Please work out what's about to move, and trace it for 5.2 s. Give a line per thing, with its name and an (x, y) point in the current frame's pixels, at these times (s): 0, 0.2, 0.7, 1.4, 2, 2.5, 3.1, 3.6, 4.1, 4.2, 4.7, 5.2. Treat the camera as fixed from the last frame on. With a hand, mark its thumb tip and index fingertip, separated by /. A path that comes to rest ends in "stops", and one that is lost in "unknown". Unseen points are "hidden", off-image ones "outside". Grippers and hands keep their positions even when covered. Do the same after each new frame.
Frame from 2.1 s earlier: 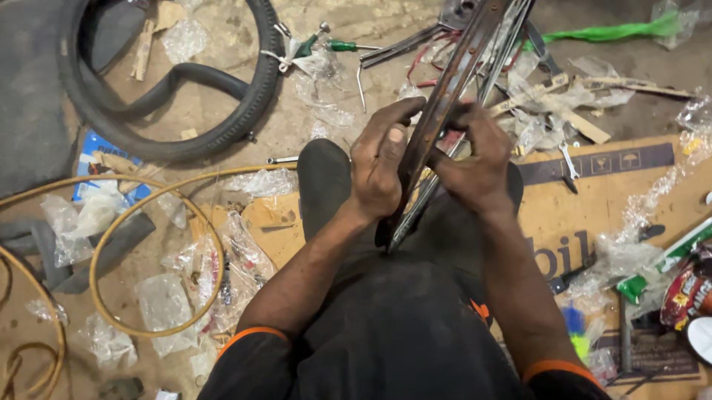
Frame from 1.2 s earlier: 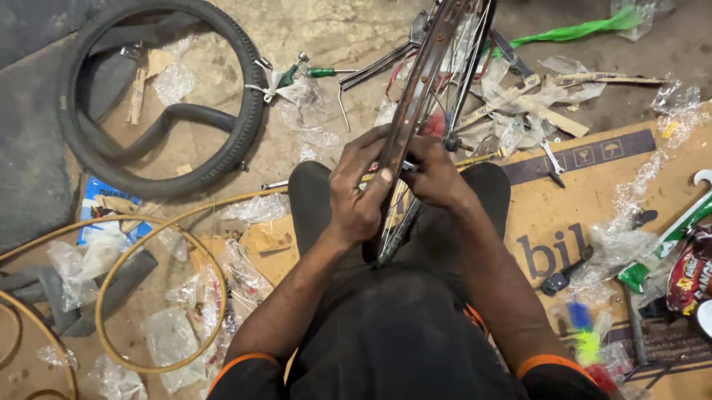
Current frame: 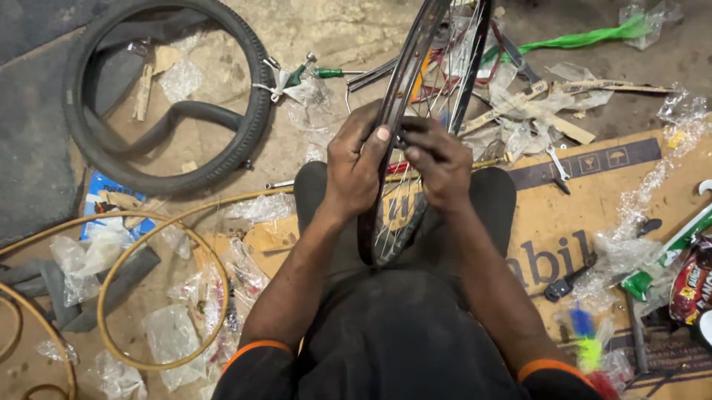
spoked bicycle wheel rim: (425, 111) (426, 113) (426, 114) (433, 116) (440, 129) (443, 118) (438, 111) (444, 109) (438, 117) (441, 115) (444, 117) (450, 123)
small metal spoke key: (402, 139) (403, 143) (401, 134) (402, 149) (415, 149) (423, 151) (432, 154) (427, 151) (419, 152) (426, 150) (430, 154) (419, 180)
left hand: (384, 127)/(389, 100) (383, 132)/(388, 103) (379, 130)/(385, 104) (385, 134)/(395, 102) (399, 139)/(405, 110) (404, 141)/(406, 113) (391, 148)/(404, 118) (408, 135)/(401, 111) (401, 147)/(407, 116) (403, 151)/(409, 119) (408, 152)/(415, 116) (396, 175)/(403, 153)
right hand: (410, 145)/(407, 130) (385, 140)/(398, 118) (397, 153)/(412, 126) (395, 156)/(405, 140) (412, 160)/(417, 144) (398, 152)/(407, 126) (422, 165)/(428, 151) (423, 166)/(414, 138) (419, 159)/(425, 148) (430, 160)/(430, 152) (411, 149)/(411, 133) (413, 187)/(420, 171)

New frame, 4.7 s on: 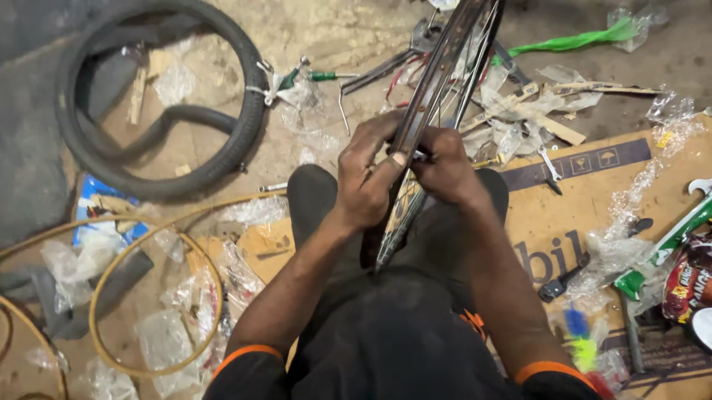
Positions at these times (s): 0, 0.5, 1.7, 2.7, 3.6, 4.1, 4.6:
spoked bicycle wheel rim: (432, 118) (438, 123) (425, 118) (425, 118) (423, 145) (435, 133) (415, 92)
small metal spoke key: (419, 156) (410, 182) (393, 174) (401, 170) (408, 152) (412, 171) (385, 143)
left hand: (398, 153)/(403, 118) (387, 176)/(393, 154) (403, 126)/(424, 98) (414, 136)/(417, 105) (401, 133)/(413, 113) (402, 139)/(411, 127) (360, 154)/(364, 114)
right hand: (400, 152)/(400, 136) (404, 189)/(410, 173) (390, 192)/(400, 178) (394, 185)/(406, 171) (403, 162)/(412, 151) (405, 181)/(418, 172) (391, 153)/(391, 136)

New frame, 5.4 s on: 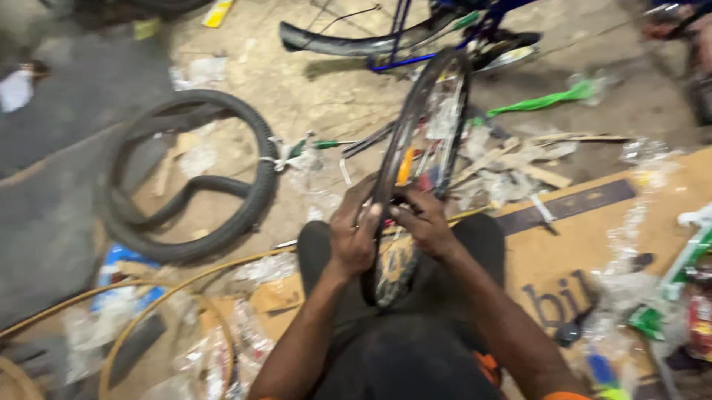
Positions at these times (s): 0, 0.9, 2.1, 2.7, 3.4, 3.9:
spoked bicycle wheel rim: (417, 176) (406, 189) (415, 175) (416, 172) (405, 171) (423, 190)
left hand: (376, 208)/(375, 181) (369, 189)/(373, 173) (379, 194)/(382, 171) (381, 191)/(382, 168) (346, 193)/(351, 168) (389, 202)/(388, 181)
right hand: (387, 217)/(384, 194) (386, 206)/(388, 194) (385, 213)/(395, 198) (385, 212)/(388, 194) (366, 204)/(364, 183) (386, 208)/(399, 193)

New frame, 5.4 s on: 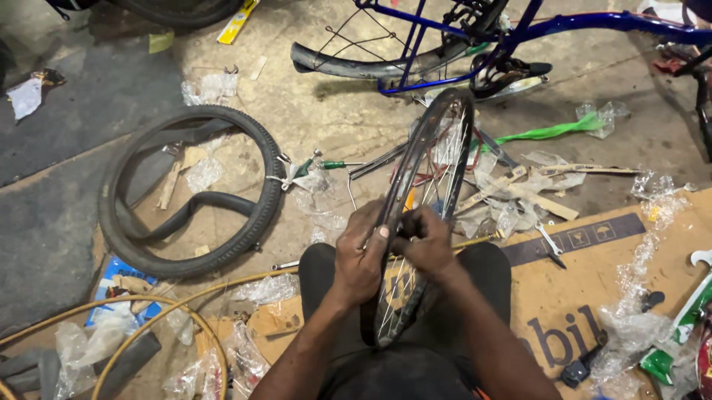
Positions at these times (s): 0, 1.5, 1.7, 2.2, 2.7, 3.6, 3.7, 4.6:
spoked bicycle wheel rim: (418, 213) (407, 185) (407, 185) (407, 196) (419, 193) (407, 187) (405, 188) (400, 191)
left hand: (383, 228)/(388, 205) (362, 201)/(368, 184) (357, 201)/(360, 183) (376, 208)/(376, 184) (388, 211)/(391, 187) (378, 206)/(377, 183) (370, 203)/(370, 180) (372, 207)/(370, 190)
right hand: (390, 237)/(400, 223) (384, 210)/(388, 190) (398, 231)/(383, 200) (389, 224)/(390, 212) (395, 223)/(390, 211) (376, 209)/(387, 197) (372, 211)/(379, 203) (388, 222)/(389, 210)

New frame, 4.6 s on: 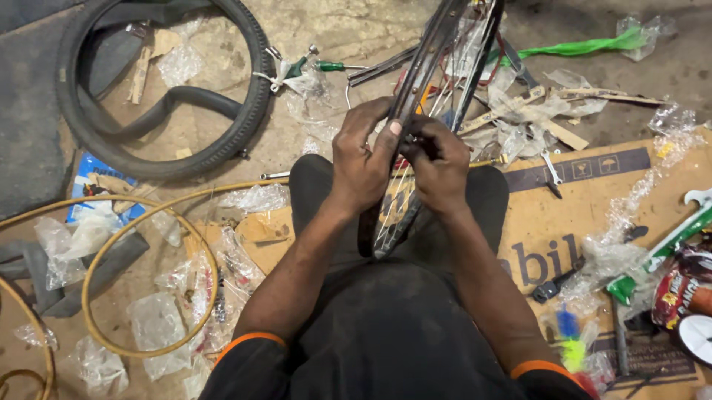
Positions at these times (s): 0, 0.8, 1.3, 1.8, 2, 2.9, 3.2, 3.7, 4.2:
spoked bicycle wheel rim: (431, 107) (441, 108) (436, 107) (438, 103) (445, 109) (439, 99) (447, 101) (444, 97) (437, 104)
small metal spoke key: (411, 139) (412, 144) (413, 138) (447, 106) (442, 139) (400, 144) (402, 146) (405, 148) (425, 152)
left hand: (393, 125)/(392, 103) (398, 131)/(395, 102) (392, 130)/(394, 101) (400, 138)/(409, 117) (396, 165)/(402, 145) (388, 132)/(395, 105) (393, 134)/(397, 106) (393, 135)/(397, 109) (395, 147)/(401, 116)
right hand: (406, 143)/(409, 130) (402, 152)/(399, 139) (396, 129)/(409, 124) (446, 122)/(452, 107) (432, 133)/(434, 123) (399, 160)/(411, 140) (380, 145)/(386, 130) (384, 155)/(409, 142) (414, 157)/(424, 145)

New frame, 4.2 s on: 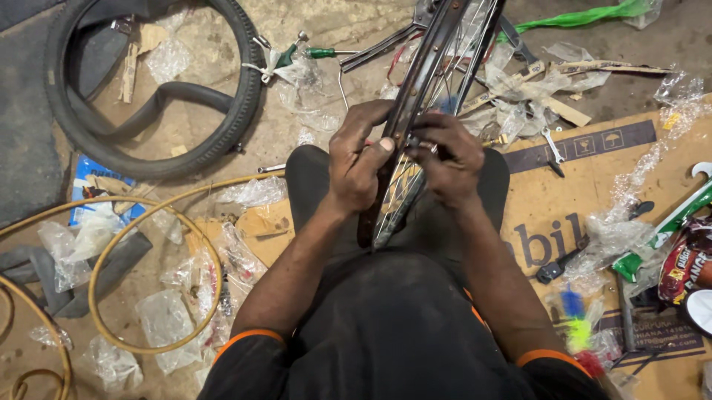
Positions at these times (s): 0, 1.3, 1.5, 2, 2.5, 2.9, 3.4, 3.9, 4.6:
small metal spoke key: (421, 143) hidden hidden hidden hidden (431, 93) (410, 133) (404, 136) (395, 142)
left hand: (388, 140)/(393, 107) (377, 140)/(371, 111) (374, 142)/(377, 110) (382, 143)/(386, 110) (378, 133)/(379, 104) (370, 129)/(371, 116) (381, 143)/(380, 122) (386, 139)/(387, 110) (373, 135)/(378, 108)
right hand: (410, 149)/(419, 136) (375, 139)/(390, 132) (372, 158)/(385, 152) (375, 158)/(377, 140) (386, 144)/(396, 128) (432, 116)/(433, 98) (411, 134)/(404, 121) (383, 145)/(387, 125) (384, 161)/(394, 130)

